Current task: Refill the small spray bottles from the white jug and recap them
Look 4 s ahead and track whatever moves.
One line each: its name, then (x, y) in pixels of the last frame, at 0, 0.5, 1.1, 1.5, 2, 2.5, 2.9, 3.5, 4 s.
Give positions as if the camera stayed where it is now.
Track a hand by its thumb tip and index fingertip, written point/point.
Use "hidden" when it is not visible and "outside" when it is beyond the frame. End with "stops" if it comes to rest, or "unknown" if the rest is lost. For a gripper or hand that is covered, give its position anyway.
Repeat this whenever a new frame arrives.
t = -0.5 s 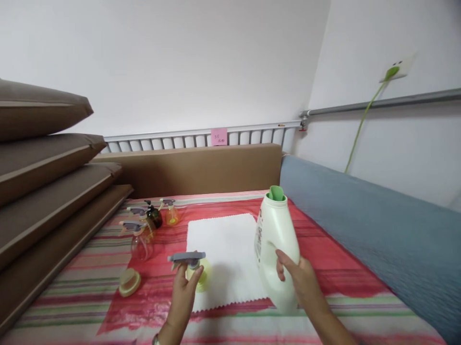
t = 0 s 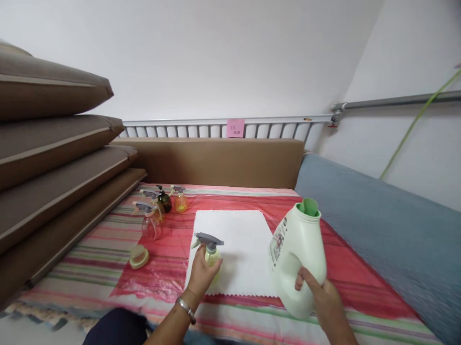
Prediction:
white detergent jug: (299, 259) (285, 246) stops
grey and green trigger spray head: (209, 241) (211, 242) (210, 244) (214, 250) (217, 251) (217, 250) (220, 251) (218, 250) (218, 247)

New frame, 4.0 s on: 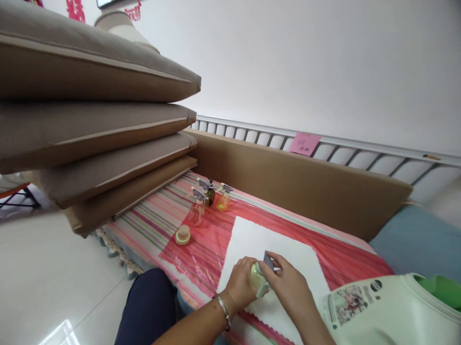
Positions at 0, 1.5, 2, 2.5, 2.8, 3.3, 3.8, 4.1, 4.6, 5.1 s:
white detergent jug: (393, 314) (393, 314) (393, 314) (393, 314) outside outside outside outside (356, 338) (369, 344)
grey and green trigger spray head: (267, 265) (241, 238) (229, 244) stops
left hand: (266, 288)/(261, 266) (265, 302)/(263, 271) (263, 294)/(262, 268) (263, 284)/(257, 262) (264, 290)/(259, 265) (267, 291)/(259, 266) (268, 293)/(260, 266) (269, 294)/(261, 266) stops
right hand: (263, 261)/(265, 253) (244, 235)/(242, 232) (272, 257)/(268, 253) outside (384, 342)/outside outside unknown

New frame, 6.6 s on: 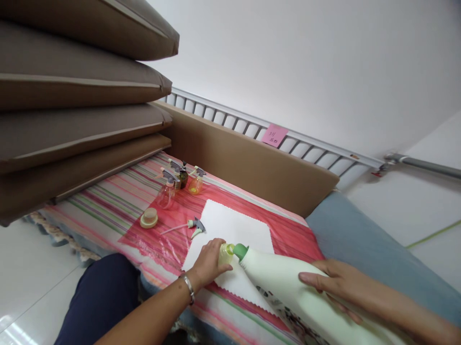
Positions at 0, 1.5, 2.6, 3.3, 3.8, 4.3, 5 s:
white detergent jug: (306, 297) (311, 298) (314, 298) stops

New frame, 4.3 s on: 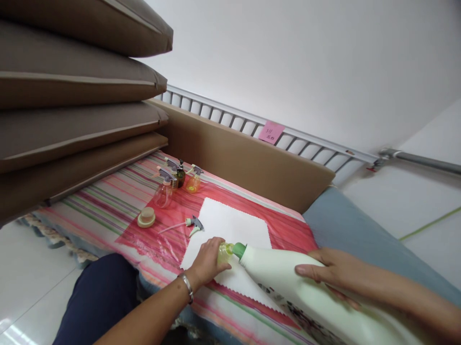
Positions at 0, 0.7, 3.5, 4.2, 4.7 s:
white detergent jug: (311, 292) (312, 292) (289, 260) stops
yellow-green spray bottle: (224, 254) (224, 254) (208, 257) (206, 255) (206, 254)
left hand: (229, 267)/(226, 243) (229, 268)/(226, 243) (209, 273)/(209, 242) stops
right hand: (295, 264)/(311, 278) (296, 265)/(313, 278) (263, 254)/(261, 255) (195, 225)/(201, 220) (197, 219)/(200, 220)

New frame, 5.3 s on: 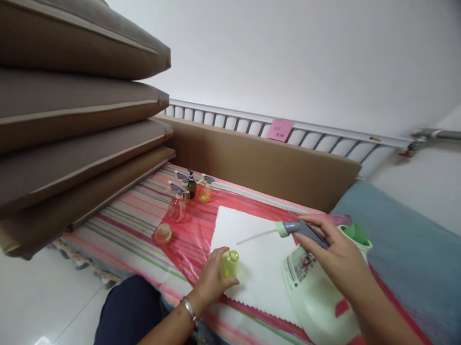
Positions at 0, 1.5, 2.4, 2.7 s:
grey and green trigger spray head: (299, 230) (242, 252) stops
left hand: (235, 282)/(229, 250) (239, 286)/(232, 251) (242, 271)/(239, 250) (242, 271)/(237, 248)
right hand: (299, 232)/(300, 221) (244, 252)/(243, 253) stops

